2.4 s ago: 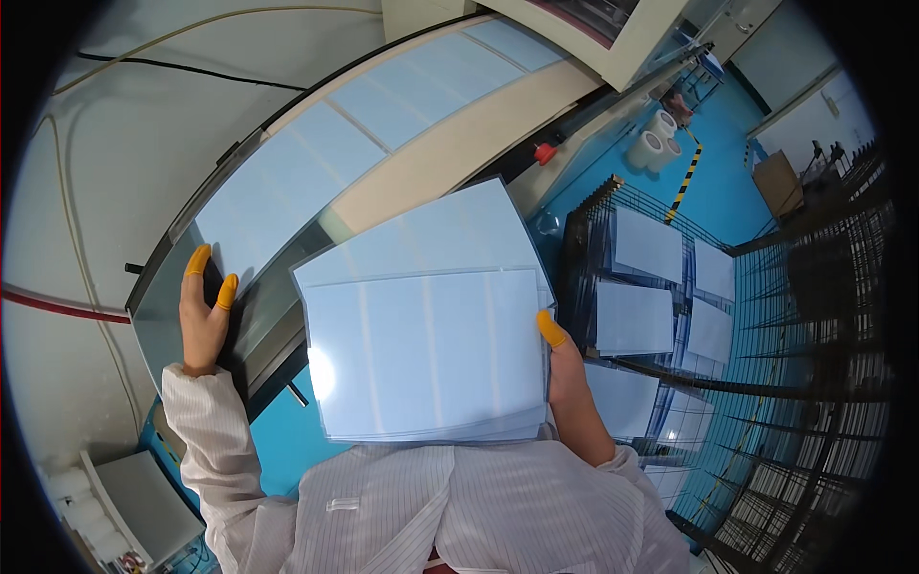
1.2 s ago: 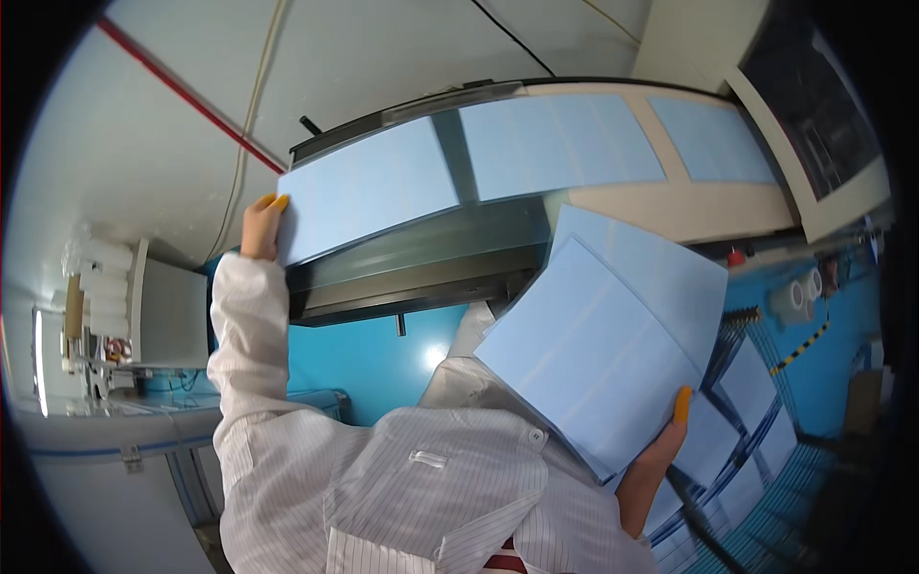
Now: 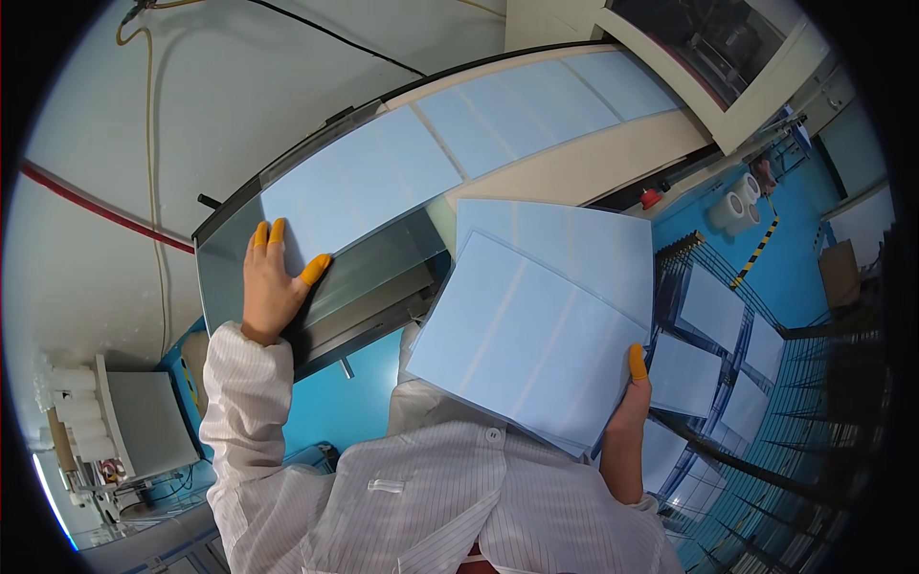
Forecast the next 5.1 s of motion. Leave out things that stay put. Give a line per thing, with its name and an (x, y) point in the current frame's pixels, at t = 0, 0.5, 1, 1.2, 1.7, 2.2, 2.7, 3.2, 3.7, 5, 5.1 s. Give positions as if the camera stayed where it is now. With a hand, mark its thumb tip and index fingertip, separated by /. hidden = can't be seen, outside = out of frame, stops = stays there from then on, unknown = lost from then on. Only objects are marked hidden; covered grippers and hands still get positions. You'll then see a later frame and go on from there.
light blue striped sheet: (359, 184) (380, 170) (468, 130) stops
light blue striped sheet: (527, 342) (533, 346) (505, 344) (502, 352) (472, 358) (293, 230) (306, 210) (347, 188) (400, 170) (410, 156) (410, 156)
light blue striped sheet: hidden hidden hidden hidden hidden (567, 256) (584, 248) (565, 261) (497, 278) (282, 239) (286, 231)
stack of light blue sheets: (563, 273) (566, 267) (539, 264) (528, 257) (494, 253) (558, 361) (578, 349) (558, 367) (498, 396) (563, 321) (571, 324)
left hand: (319, 259)/(279, 229) (341, 249)/(300, 212) (374, 257)/(356, 221) (417, 333)/(407, 300) (317, 306)/(316, 292) (221, 276)/(216, 262) (303, 272)/(260, 235) (330, 253)/(288, 217) (299, 226)/(292, 212) (226, 268)/(215, 259) (242, 272)/(216, 262)
right hand: (636, 348)/(615, 342) (641, 352)/(620, 347) (624, 349)/(603, 342) (625, 345)/(597, 335) (607, 337)/(580, 331) (658, 342)/(635, 335) (665, 339)/(646, 331) (660, 346)/(638, 340) (621, 343)/(602, 339) (658, 346)/(641, 336) (663, 352)/(646, 342)

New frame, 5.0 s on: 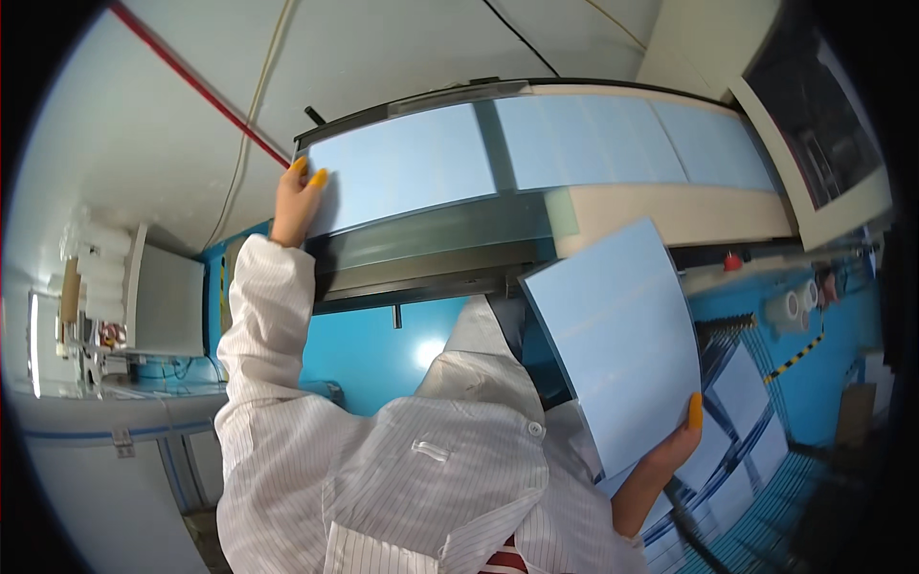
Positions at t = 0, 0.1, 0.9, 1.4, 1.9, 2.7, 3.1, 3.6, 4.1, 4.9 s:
light blue striped sheet: (402, 165) (416, 160) (471, 151) (482, 137) (637, 135) stops
stack of light blue sheets: (620, 344) (626, 349) (616, 336) (584, 331) (570, 336) (673, 309) (562, 145) (432, 157) (468, 149) (531, 137)
light blue striped sheet: (643, 505) (643, 505) (643, 505) (643, 505) (643, 505) (621, 494) (651, 498) (708, 340) (697, 332) (640, 327)
left hand: (324, 175)/(314, 164) (339, 185)/(314, 166) (419, 204)/(377, 155) (421, 187)/(409, 148) (459, 174)/(464, 154) (634, 235)/(647, 236) (422, 145)/(442, 130) (335, 186)/(333, 164) (417, 205)/(379, 159) (424, 175)/(427, 147)
right hand: (694, 399)/(682, 384) (695, 406)/(684, 392) (701, 388)/(688, 375) (681, 388)/(668, 378) (659, 375)/(644, 358) (626, 526)/(632, 541) (676, 549)/(681, 543) (751, 428)/(746, 412) (741, 428)/(739, 410) (683, 386)/(682, 371)

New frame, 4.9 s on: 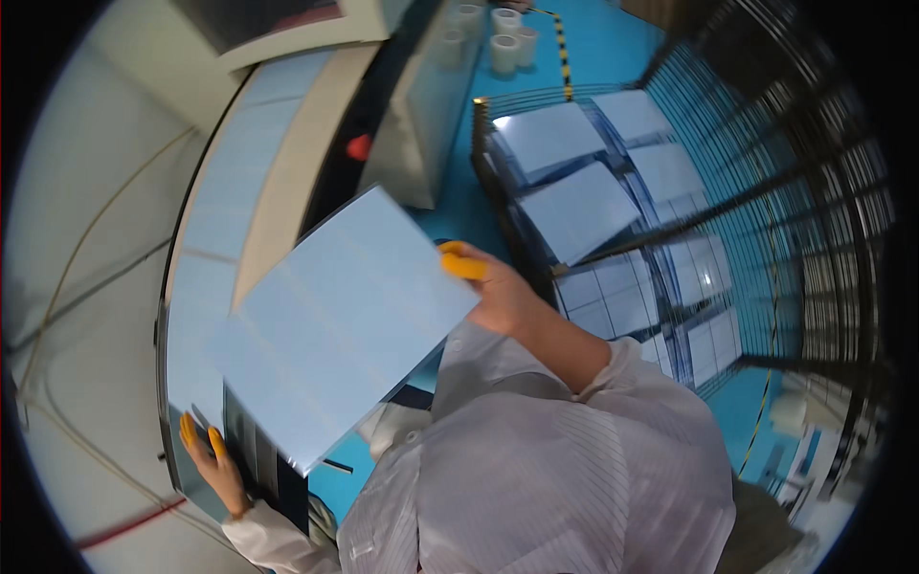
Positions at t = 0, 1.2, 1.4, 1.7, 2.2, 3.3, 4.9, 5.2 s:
stack of light blue sheets: (198, 327) (128, 302) stops
light blue striped sheet: (345, 324) (415, 232) (370, 242) (226, 328) (210, 378) (220, 310) (249, 170) (249, 170)
light blue striped sheet: hidden hidden hidden hidden hidden (360, 297) (201, 417) (191, 421)
stack of light blue sheets: (580, 211) (583, 217) (574, 212) (583, 212) (554, 158) (396, 280) (391, 220) (391, 214)
left hand: (209, 429)/(191, 415) (325, 258)/(336, 246) (279, 303)/(288, 280) (195, 442)/(192, 423) (201, 455)/(187, 455) (209, 415)/(189, 411) (201, 467)/(190, 469) (239, 464)/(202, 465)
right hand: (457, 258)/(442, 253) (643, 197)/(643, 205) (648, 207)/(649, 205) (664, 214)/(655, 210) (660, 174)/(648, 159) (503, 204)/(479, 204) (512, 183)/(481, 185) (511, 172)/(486, 176)

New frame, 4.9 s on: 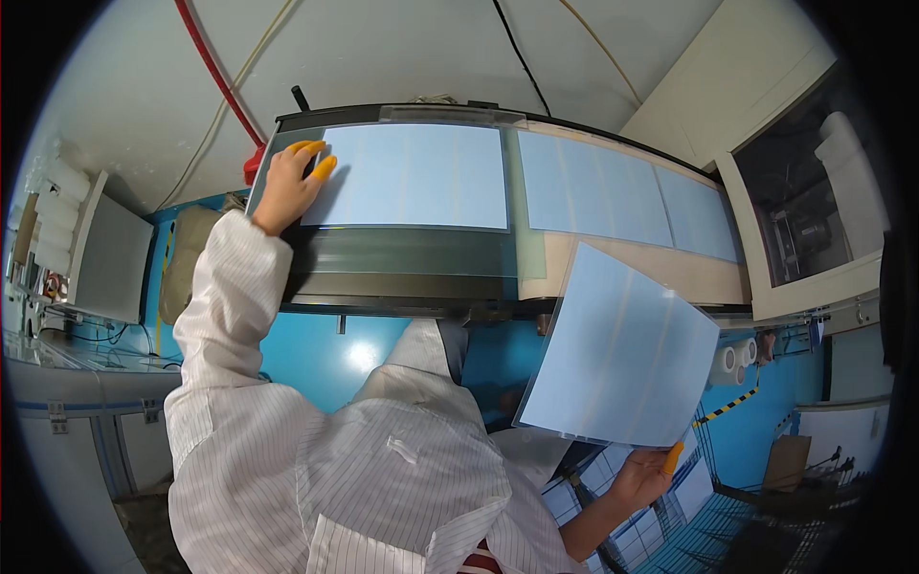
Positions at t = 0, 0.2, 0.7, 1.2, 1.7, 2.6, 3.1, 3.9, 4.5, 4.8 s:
light blue striped sheet: (409, 175) (426, 176) (481, 179) (522, 188) (597, 198) (597, 198) (597, 198) (597, 198) (597, 198) hidden
light blue striped sheet: (625, 352) (629, 350) (634, 360) (611, 361) (599, 347) (395, 169) (433, 170) (472, 175) (535, 187) (535, 187)
stack of light blue sheets: (627, 357) (631, 355) (636, 364) (622, 376) (689, 405) (682, 393) (681, 399) (645, 353) (639, 363) (651, 381)
left hand: (328, 166)/(316, 146) (355, 227)/(337, 171) (408, 218)/(391, 161) (421, 194)/(415, 159) (506, 313)/(511, 315) (290, 180)/(292, 161) (368, 224)/(345, 170) (388, 204)/(391, 162) (571, 341)/(580, 307) (619, 353)/(636, 328)
right hand: (679, 454)/(680, 437) (685, 451)/(686, 438) (690, 462)/(690, 452) (681, 469)/(686, 456) (668, 458)/(674, 441) (666, 435)/(661, 416) (664, 434)/(657, 415) (558, 409)/(568, 385) (544, 432)/(554, 412) (640, 430)/(645, 426)

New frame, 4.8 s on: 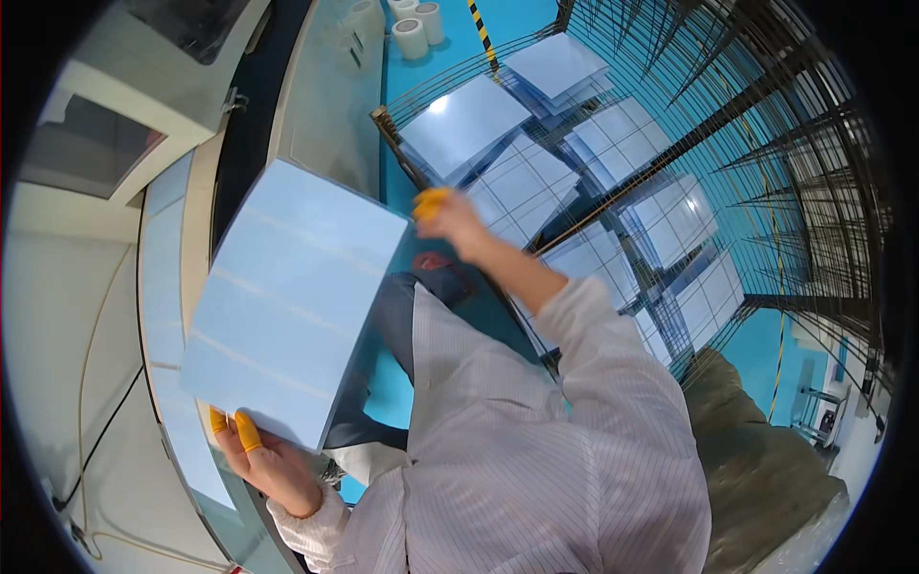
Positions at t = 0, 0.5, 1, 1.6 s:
stack of light blue sheets: (294, 304) (356, 242) (320, 259) (226, 484)
light blue striped sheet: (462, 128) (488, 125) (512, 121) (409, 229)
left hand: (240, 425)/(221, 400) (281, 322)/(267, 304) (256, 355)/(235, 335) (246, 548)/(238, 540)
right hand: (422, 215)/(421, 202) (551, 106)/(565, 113) (573, 118)/(566, 117) (519, 165)/(510, 172)

